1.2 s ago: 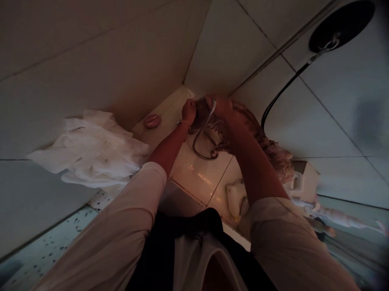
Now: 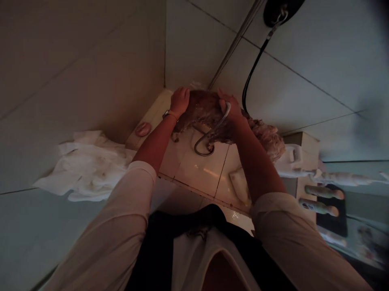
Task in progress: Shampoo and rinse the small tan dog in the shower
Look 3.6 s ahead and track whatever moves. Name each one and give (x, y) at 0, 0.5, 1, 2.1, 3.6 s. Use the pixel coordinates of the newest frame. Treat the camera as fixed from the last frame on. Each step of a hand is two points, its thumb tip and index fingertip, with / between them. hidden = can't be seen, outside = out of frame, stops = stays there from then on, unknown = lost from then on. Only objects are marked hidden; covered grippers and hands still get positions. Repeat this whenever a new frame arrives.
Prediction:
shower sprayer with silver hose: (227, 111) (225, 109) (234, 110) (214, 105) (226, 107)
left hand: (187, 90)/(191, 92) (194, 91)/(197, 94) (189, 92)/(194, 93) (179, 95)/(184, 98) (169, 92)/(175, 94)
right hand: (222, 99)/(217, 90) (227, 103)/(224, 99) (233, 100)/(231, 100) (207, 91)/(202, 86) (221, 94)/(215, 88)

